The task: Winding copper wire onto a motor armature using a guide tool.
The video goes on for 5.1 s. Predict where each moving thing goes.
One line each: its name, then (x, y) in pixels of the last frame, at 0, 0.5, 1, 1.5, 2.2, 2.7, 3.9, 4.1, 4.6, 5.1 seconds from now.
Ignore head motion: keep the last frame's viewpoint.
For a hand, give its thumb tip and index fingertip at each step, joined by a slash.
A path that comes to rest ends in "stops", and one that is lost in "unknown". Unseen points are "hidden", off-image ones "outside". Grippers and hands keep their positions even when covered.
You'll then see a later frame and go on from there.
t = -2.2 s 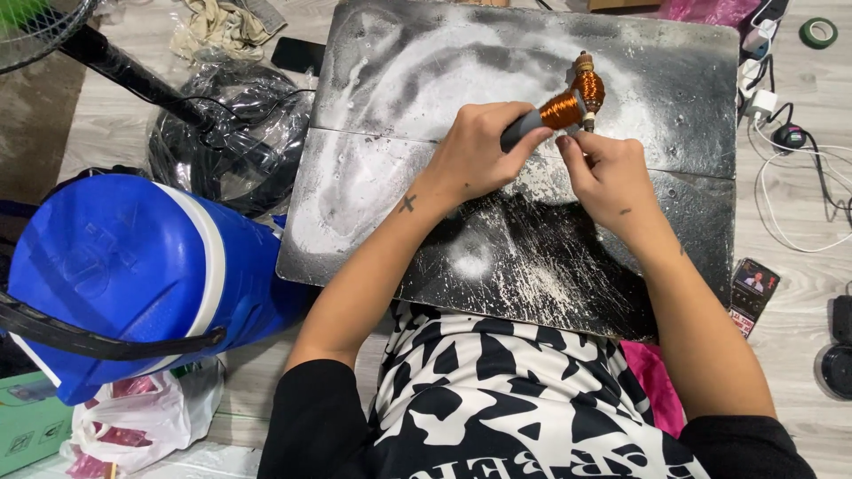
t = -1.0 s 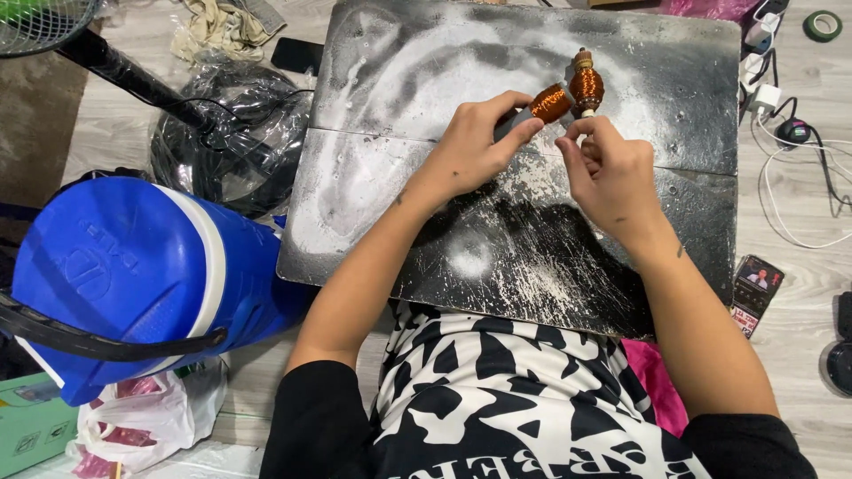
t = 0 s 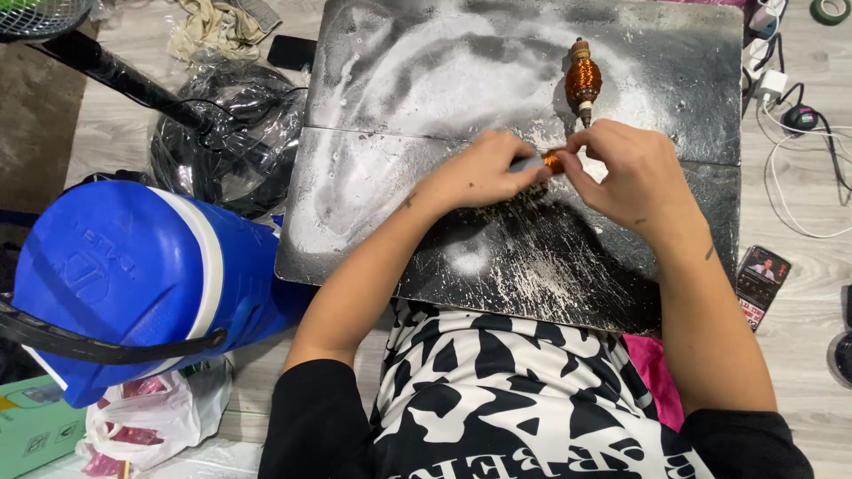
grey tube wound with copper wire: (528, 165) (534, 132) (533, 143) (529, 148) (530, 156) (521, 158) (532, 182) (531, 183) (530, 173) (533, 163)
left hand: (538, 170)/(531, 178) (547, 126)/(559, 118) (545, 111)/(565, 132) (542, 126)/(561, 113) (541, 121)/(573, 128) (529, 125)/(574, 133) (545, 160)/(585, 174) (538, 154)/(583, 176) (535, 136)/(578, 158) (535, 126)/(579, 137)
right hand: (568, 151)/(570, 154) (582, 135)/(583, 146) (594, 124)/(597, 136) (580, 136)/(585, 146) (582, 134)/(587, 144) (597, 136)/(602, 131) (590, 126)/(601, 114) (592, 125)/(606, 111) (607, 119)/(628, 84) (631, 130)/(624, 118)

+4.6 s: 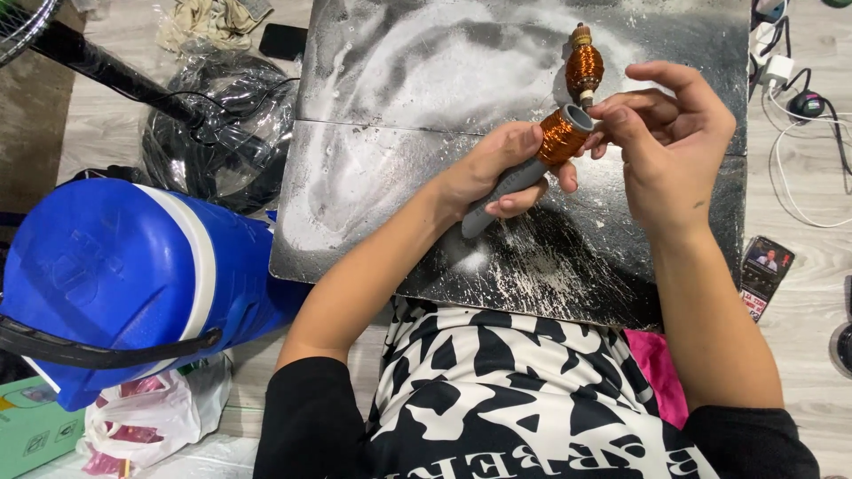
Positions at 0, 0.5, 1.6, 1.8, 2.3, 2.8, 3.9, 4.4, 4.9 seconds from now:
grey tube wound with copper wire: (530, 168) (533, 157) (554, 131) (556, 132) (550, 130) (537, 122) (534, 118) (538, 122) (542, 128)
left hand: (534, 129)/(581, 151) (535, 119)/(581, 129) (578, 145)/(567, 111) (577, 149)/(565, 105) (572, 148)/(553, 93) (561, 133)/(539, 83) (557, 131)/(531, 79) (558, 138)/(533, 86) (556, 143)/(539, 95)
right hand: (611, 110)/(634, 72) (637, 122)/(629, 109) (593, 129)/(611, 134) (591, 135)/(606, 138) (581, 138)/(597, 126) (588, 134)/(596, 135) (589, 135)/(590, 127) (581, 139)/(583, 129) (576, 140)/(578, 129)

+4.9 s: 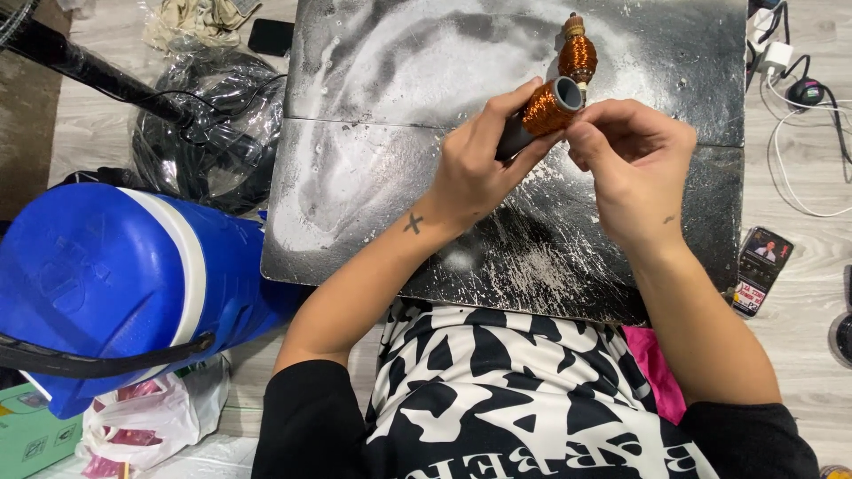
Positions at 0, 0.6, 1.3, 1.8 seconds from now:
grey tube wound with copper wire: (537, 118) (541, 131) (548, 152) (548, 151)
left hand: (551, 133)/(532, 84) (564, 149)/(557, 91) (577, 166)/(577, 135) (574, 164)/(571, 133)
right hand: (571, 131)/(574, 120) (572, 128)/(570, 127) (632, 83)/(637, 90) (658, 71)/(665, 74)

